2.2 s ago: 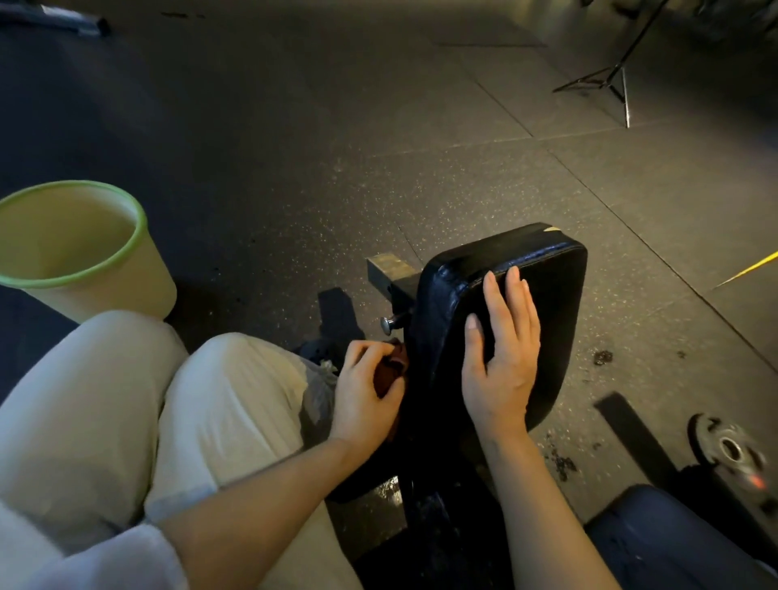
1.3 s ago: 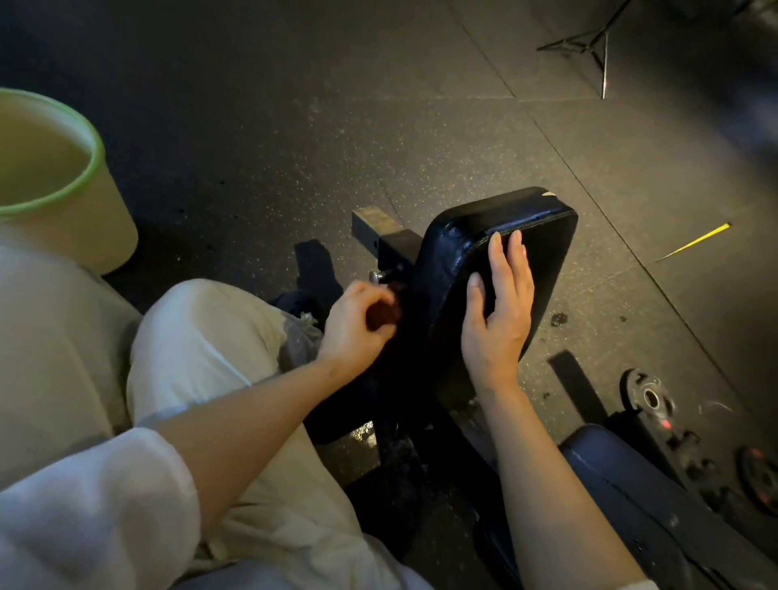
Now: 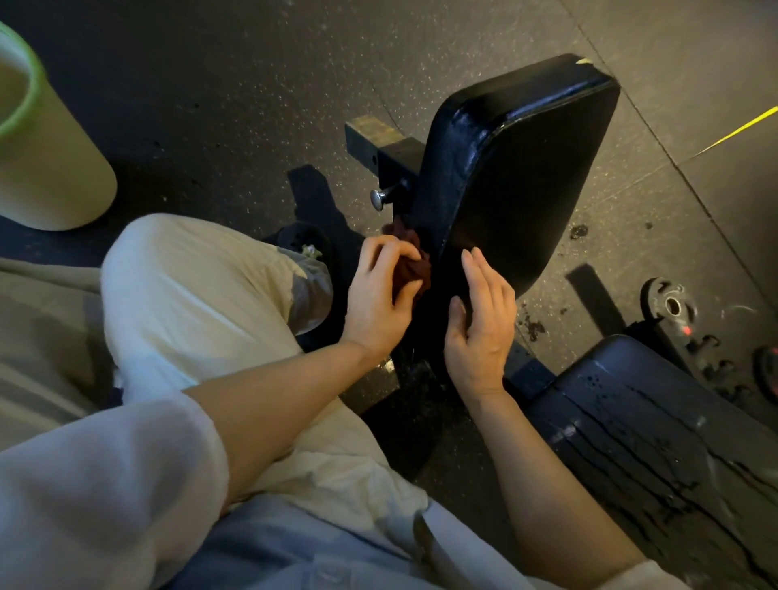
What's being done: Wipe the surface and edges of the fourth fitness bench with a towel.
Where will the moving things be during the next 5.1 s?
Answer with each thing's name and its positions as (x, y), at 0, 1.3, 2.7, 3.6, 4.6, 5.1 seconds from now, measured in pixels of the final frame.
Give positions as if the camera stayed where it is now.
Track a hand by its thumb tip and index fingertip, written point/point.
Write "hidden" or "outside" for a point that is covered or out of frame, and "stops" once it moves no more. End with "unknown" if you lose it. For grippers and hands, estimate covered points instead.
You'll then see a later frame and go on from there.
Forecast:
dark red towel: (407, 259) (391, 304) (385, 344) (387, 330) hidden hidden
left hand: (415, 281)/(416, 252) (397, 312)/(381, 273) (378, 265)/(406, 245) (377, 266)/(406, 246) (379, 271)/(406, 249) (378, 274)/(403, 248)
right hand: (459, 298)/(467, 254) (428, 348)/(435, 316) (393, 385)/(382, 361) (385, 368)/(378, 355) (385, 384)/(381, 358) (387, 382)/(384, 357)

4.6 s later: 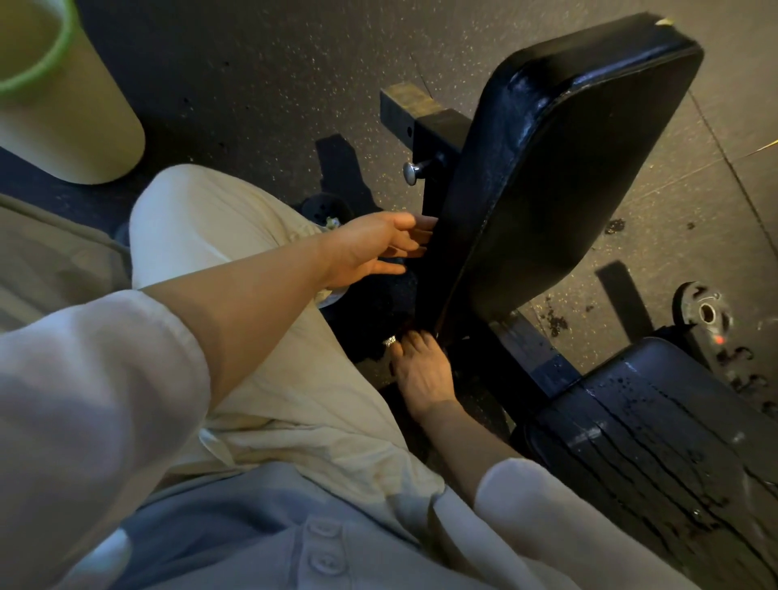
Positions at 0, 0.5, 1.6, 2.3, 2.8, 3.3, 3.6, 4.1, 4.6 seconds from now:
dark red towel: hidden hidden (401, 342) (407, 326) (406, 321) (404, 320) (405, 334) stops
left hand: (409, 248)/(440, 226) (408, 251)/(437, 225) (403, 292)/(427, 274) (408, 291)/(429, 275) (412, 292)/(432, 277) stops
right hand: (402, 365)/(400, 340) (404, 364)/(403, 339) (405, 384)/(409, 367) (413, 340)/(422, 336) (409, 329)/(420, 324) (414, 321)/(421, 323) (416, 345)/(425, 332) (416, 358)/(418, 330) (425, 369)/(421, 345)

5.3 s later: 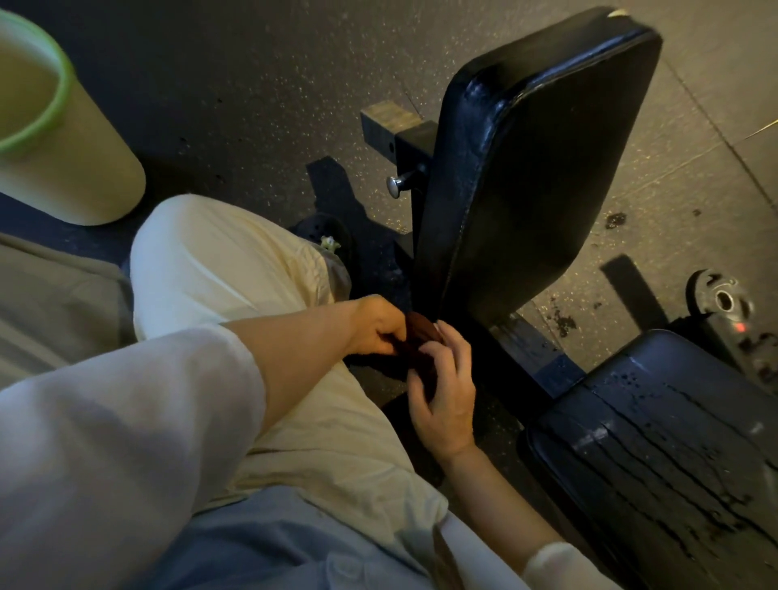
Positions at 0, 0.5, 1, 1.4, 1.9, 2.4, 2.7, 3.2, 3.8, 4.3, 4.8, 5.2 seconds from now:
dark red towel: (418, 337) (420, 344) (422, 337) (423, 341) (425, 353) (420, 363) (426, 352) (483, 316) (740, 454) outside outside outside
left hand: (399, 334)/(413, 325) (424, 344)/(418, 326) (420, 339)/(414, 310) (416, 332)/(415, 322) (423, 361)/(424, 355) (412, 341)/(410, 335) (416, 330)/(413, 325) (494, 278)/(508, 270) outside outside (739, 558)/outside (617, 461)/(663, 446)
right hand: (415, 367)/(421, 345) (464, 333)/(477, 300) (467, 335)/(477, 303) (462, 335)/(474, 303) (457, 335)/(472, 302) (461, 335)/(474, 301) (462, 336)/(473, 302) (512, 287)/(505, 244) (768, 430)/outside outside outside outside

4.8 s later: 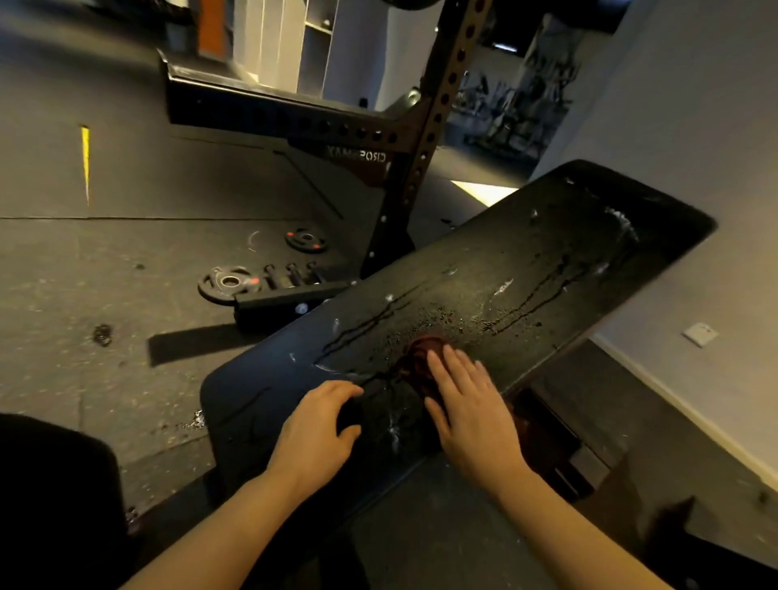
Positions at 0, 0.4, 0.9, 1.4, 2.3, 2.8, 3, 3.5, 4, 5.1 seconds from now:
dark red towel: (423, 362) (373, 384) (366, 405) (379, 388) (296, 450) (241, 513) (241, 453) (223, 481) (211, 463) (193, 380)
left hand: (360, 422)/(363, 380) (295, 481)/(287, 438) (254, 528)/(229, 476) (267, 534)/(247, 472) (236, 541)/(217, 488) (231, 544)/(217, 487) (234, 540)/(217, 485) (234, 543)/(197, 473) (230, 519)/(186, 461) (265, 503)/(190, 439)
right hand: (430, 394)/(435, 355) (381, 420)/(367, 381) (386, 484)/(364, 418) (397, 462)/(383, 397) (336, 509)/(312, 444) (294, 555)/(265, 512) (274, 517)/(251, 459) (267, 536)/(243, 491) (240, 520)/(233, 473) (195, 417)/(198, 378)

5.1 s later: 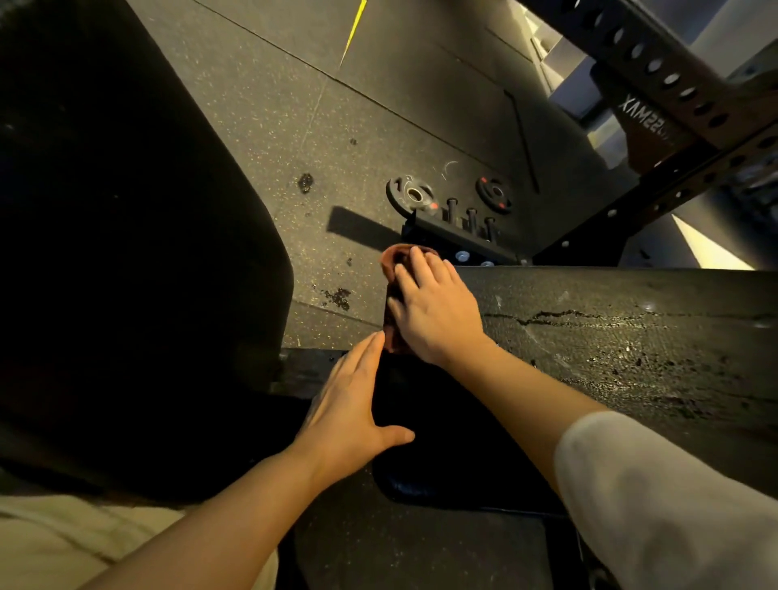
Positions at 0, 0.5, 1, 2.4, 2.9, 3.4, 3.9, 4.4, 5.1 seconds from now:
dark red towel: (399, 265) (440, 256) (472, 266) (472, 330) (448, 374) (402, 391) (477, 376) (448, 396) (629, 378)
left hand: (417, 425)/(382, 318) (416, 428)/(383, 309) (415, 426)/(397, 336) (408, 444)/(406, 352) (402, 449)/(405, 365) (372, 448)/(388, 370) (374, 434)/(388, 367) (404, 431)/(426, 374) (547, 405)/(570, 328)
right hand: (386, 300)/(400, 265) (400, 289)/(439, 256) (463, 294)/(480, 263) (487, 402)/(474, 350) (474, 447)/(459, 401) (393, 462)/(396, 414) (442, 458)/(470, 393) (452, 516)/(441, 433) (580, 448)/(590, 409)

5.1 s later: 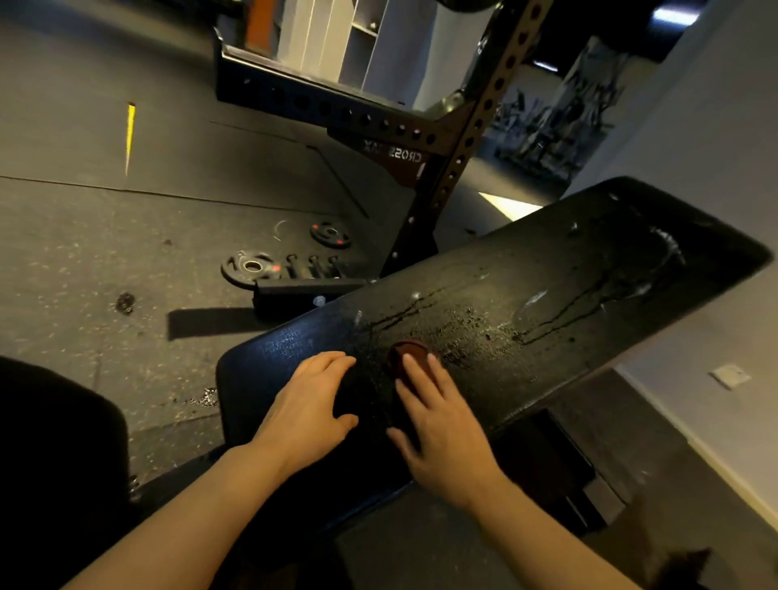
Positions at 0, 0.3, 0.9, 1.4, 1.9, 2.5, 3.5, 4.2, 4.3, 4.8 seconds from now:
dark red towel: (408, 358) (389, 332) (349, 286) (326, 295) (360, 288) (392, 288) (407, 286) (482, 311) (533, 288) (549, 272)
left hand: (361, 410)/(355, 343) (357, 392)/(341, 331) (352, 397)/(323, 326) (350, 402)/(317, 328) (357, 373)/(339, 309) (369, 395)/(361, 332) (377, 397)/(374, 326) (449, 395)/(452, 338) (462, 387)/(466, 328) (483, 354)/(480, 296)
right hand: (393, 429)/(400, 393) (403, 398)/(381, 343) (346, 334)/(340, 289) (331, 335)/(318, 297) (358, 332)/(350, 298) (380, 336)/(377, 283) (420, 328)/(406, 285) (511, 372)/(494, 323) (541, 327)/(534, 287) (548, 308)/(551, 263)

